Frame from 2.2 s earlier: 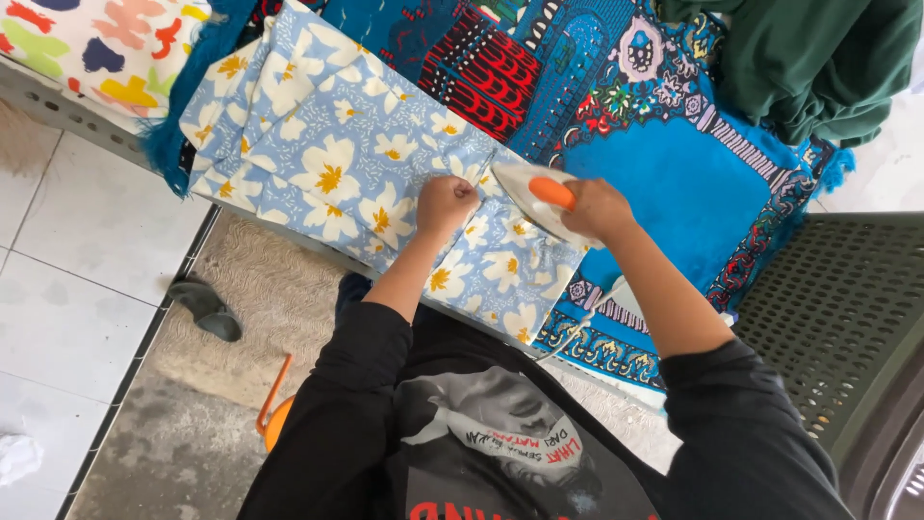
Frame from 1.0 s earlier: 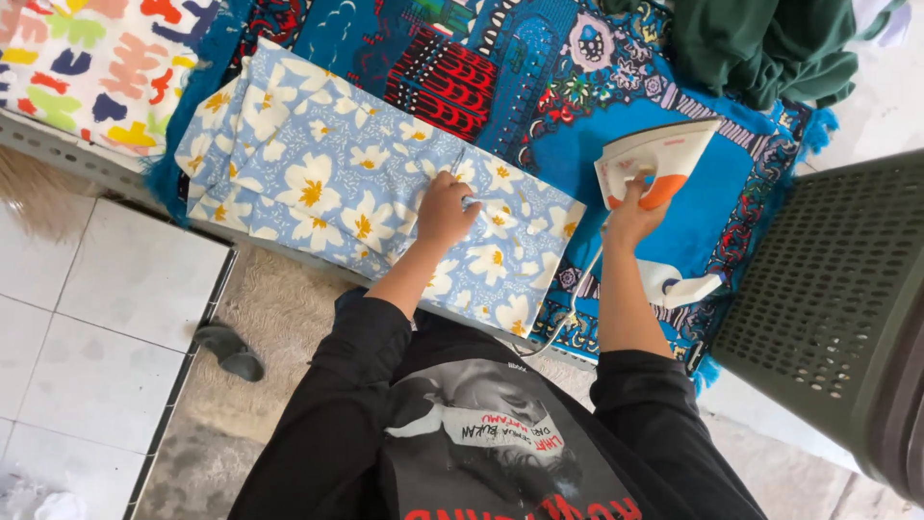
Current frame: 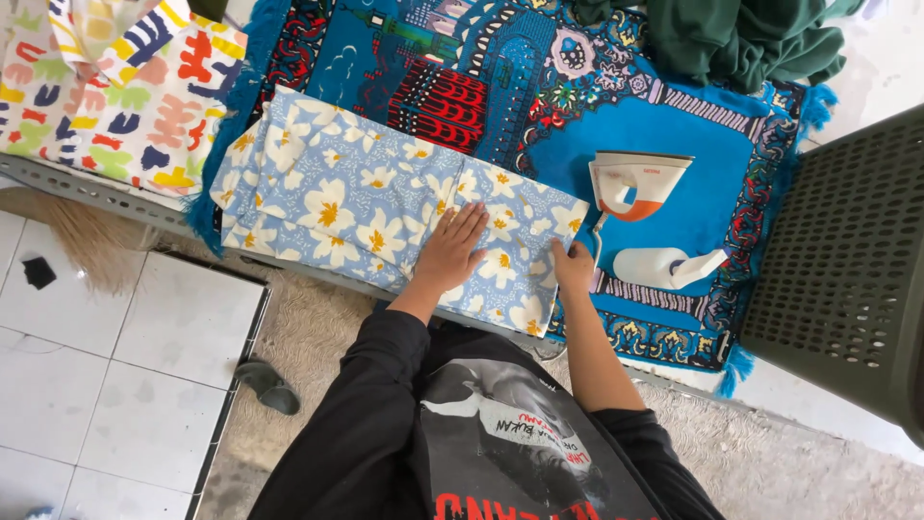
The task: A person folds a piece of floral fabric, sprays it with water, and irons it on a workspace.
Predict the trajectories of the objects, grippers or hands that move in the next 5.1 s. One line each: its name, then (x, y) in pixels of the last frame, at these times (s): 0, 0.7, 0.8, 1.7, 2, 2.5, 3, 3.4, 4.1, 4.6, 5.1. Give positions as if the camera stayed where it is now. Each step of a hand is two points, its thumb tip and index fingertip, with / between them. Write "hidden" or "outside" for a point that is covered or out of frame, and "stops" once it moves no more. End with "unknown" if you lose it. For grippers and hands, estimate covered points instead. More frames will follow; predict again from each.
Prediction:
blue floral fabric: (397, 212) (433, 224) (419, 217) (392, 200) (388, 203) (391, 206) (386, 206) (387, 210) (394, 212) (396, 215) (383, 201)
left hand: (489, 250)/(490, 214) (532, 288)/(537, 244) (511, 261)/(524, 236) (321, 126)/(360, 134) (338, 138)/(361, 147) (356, 146)/(360, 148) (298, 212)/(288, 160) (291, 231)/(278, 172) (286, 235)/(284, 240) (290, 246)/(283, 251) (343, 176)/(351, 147)
right hand: (555, 241)/(561, 247) (581, 257)/(601, 246) (546, 248)/(557, 243) (360, 236)/(398, 224) (335, 242)/(331, 247) (292, 262)/(271, 247) (397, 297)/(407, 269) (430, 309)/(426, 286) (446, 296)/(447, 300) (434, 297)/(446, 297) (408, 201)/(444, 182)

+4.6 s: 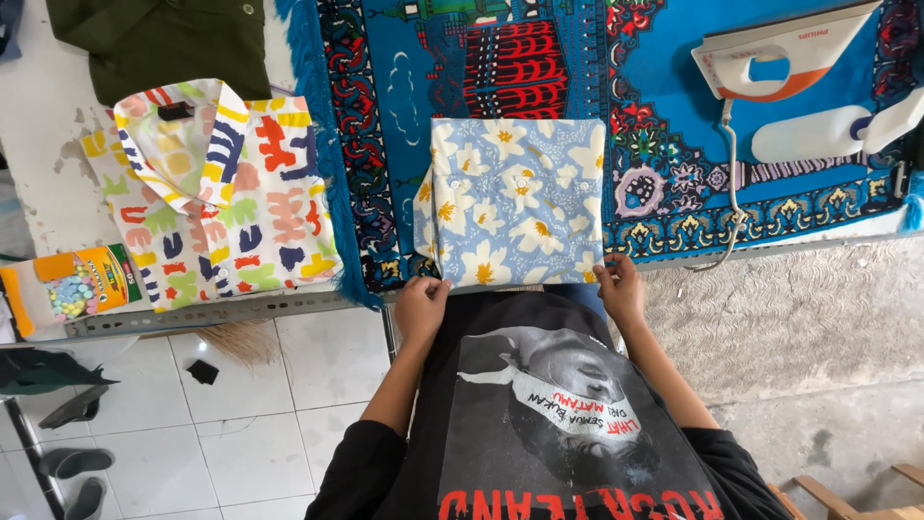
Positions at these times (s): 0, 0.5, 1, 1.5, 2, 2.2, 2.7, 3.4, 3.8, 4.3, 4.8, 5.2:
blue floral fabric: (515, 202) (515, 200) (515, 200) (521, 191) (526, 186) (526, 186) (523, 192) (520, 200) (519, 200) (521, 198) (526, 201) (521, 208)
left hand: (449, 282)/(442, 287) (489, 200)/(485, 168) (500, 190)/(495, 151) (498, 188)/(495, 149) (499, 189)/(496, 152) (499, 187)/(496, 150) (457, 223)/(433, 198) (457, 268)/(447, 264) (452, 276)/(442, 277) (454, 289)/(450, 294) (462, 207)/(451, 188) (450, 145)/(441, 142)
right hand: (597, 265)/(606, 259) (547, 190)/(577, 153) (606, 137)/(617, 105) (596, 133)/(590, 129) (609, 115)/(619, 97) (555, 205)/(560, 170) (599, 216)/(622, 195) (597, 236)/(598, 231) (589, 253)/(612, 227) (602, 271)/(625, 235) (582, 214)/(604, 185) (594, 163)/(605, 165)

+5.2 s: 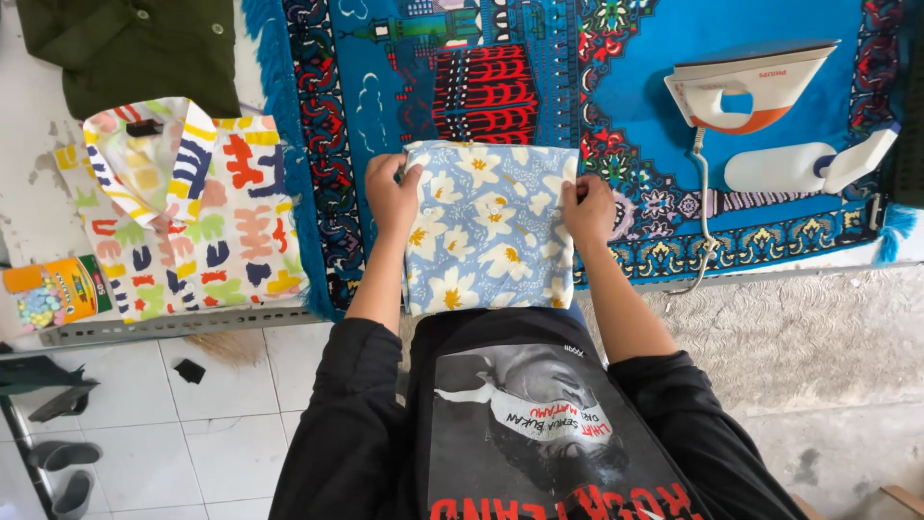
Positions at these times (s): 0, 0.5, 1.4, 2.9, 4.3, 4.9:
blue floral fabric: (489, 227) (488, 224) (495, 222) (512, 168) (506, 172) (505, 172)
left hand: (417, 163)/(408, 160) (426, 162)/(398, 138) (418, 195)/(385, 181) (471, 285)/(474, 256) (407, 153)/(388, 142) (408, 150)/(397, 131)
right hand: (564, 184)/(576, 186) (573, 177)/(595, 158) (571, 233)/(592, 221) (613, 234)/(639, 204) (464, 297)/(441, 249) (457, 296)/(438, 247)

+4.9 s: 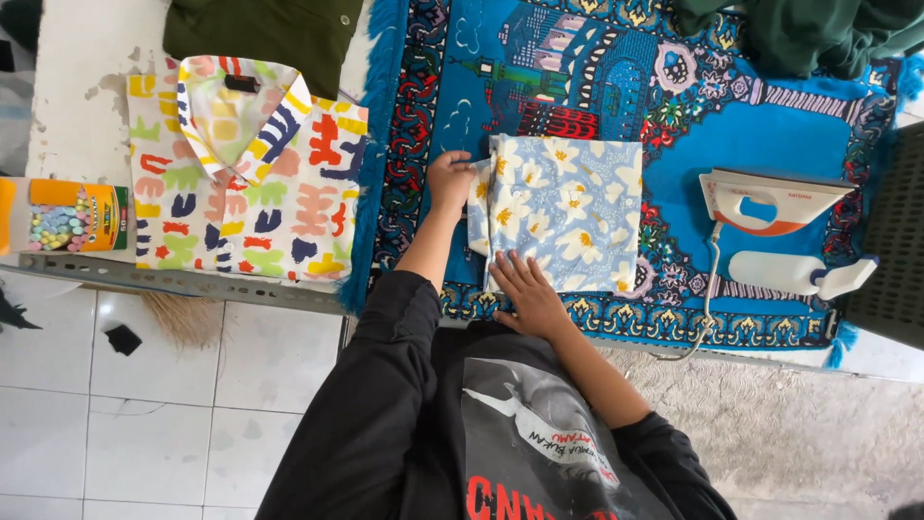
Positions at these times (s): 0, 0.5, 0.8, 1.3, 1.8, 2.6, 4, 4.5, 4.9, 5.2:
left hand: (476, 171)/(470, 153) (500, 168)/(484, 160) (480, 184)/(468, 177) (488, 273)/(482, 266) (494, 274)/(482, 262) (492, 279)/(478, 256) (491, 271)/(470, 258) (517, 204)/(502, 201) (539, 259)/(498, 222) (501, 283)/(462, 261)
right hand: (490, 315)/(487, 265) (494, 306)/(491, 281) (497, 293)/(501, 279) (500, 290)/(507, 275) (524, 284)/(519, 279) (557, 260)/(549, 256) (564, 263)/(560, 253) (558, 273)/(552, 262) (694, 287)/(726, 281) (769, 300)/(850, 315)

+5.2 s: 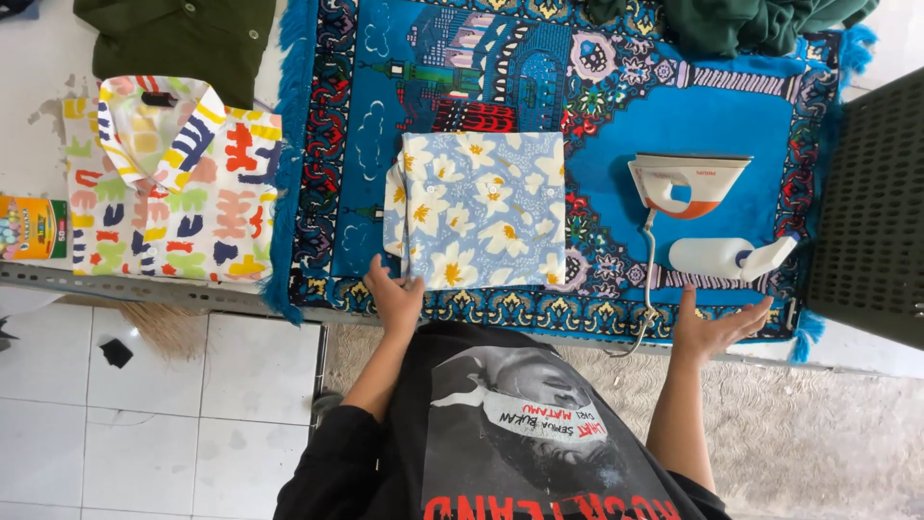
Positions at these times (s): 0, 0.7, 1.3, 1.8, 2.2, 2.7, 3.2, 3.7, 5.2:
blue floral fabric: (479, 209) (479, 209) (479, 209) (479, 209) (479, 209) (480, 211) (478, 213) (472, 209) (481, 237)
white and orange iron: (686, 185) (686, 185) (686, 185) (784, 216) (793, 219) stops
white spray bottle: (726, 257) (801, 297) stops
left hand: (417, 275)/(378, 255) (422, 267)/(412, 266) (424, 263)/(412, 266) (421, 263)/(410, 266) (395, 264)/(394, 257) (417, 259)/(399, 253) (398, 243)/(379, 228) (406, 235)/(381, 222) (343, 239)/(299, 236)
right hand: (692, 284)/(771, 295) (787, 292)/(839, 303) (677, 207)/(749, 186) (777, 230)/(823, 225) (748, 249)/(801, 267) (416, 217)/(432, 202) (395, 212)/(418, 196) (519, 201)/(526, 185) (614, 260)/(644, 246)

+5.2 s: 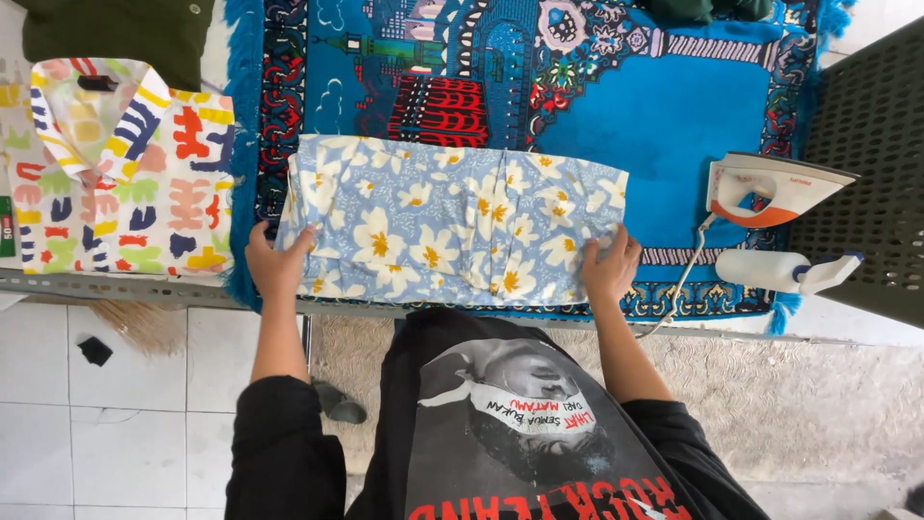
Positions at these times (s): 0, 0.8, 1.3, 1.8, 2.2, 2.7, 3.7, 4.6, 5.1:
blue floral fabric: (455, 221) (452, 227) (500, 233) (501, 232) (507, 229) (508, 219) (514, 195) (511, 190) (493, 190)
left hand: (308, 227)/(263, 225) (304, 280)/(298, 284) (308, 275)/(288, 279) (341, 284)/(304, 269) (389, 255)/(390, 242) (362, 166)/(364, 173) (377, 205)/(386, 200) (312, 280)/(292, 280) (304, 273)/(298, 269)
right hand: (593, 240)/(622, 225) (569, 217)/(570, 206) (730, 240)/(755, 227) (628, 307)/(640, 294) (769, 263)/(756, 251) (751, 120)/(760, 112) (652, 234)/(651, 230) (674, 287)/(680, 281) (714, 290)/(707, 299)

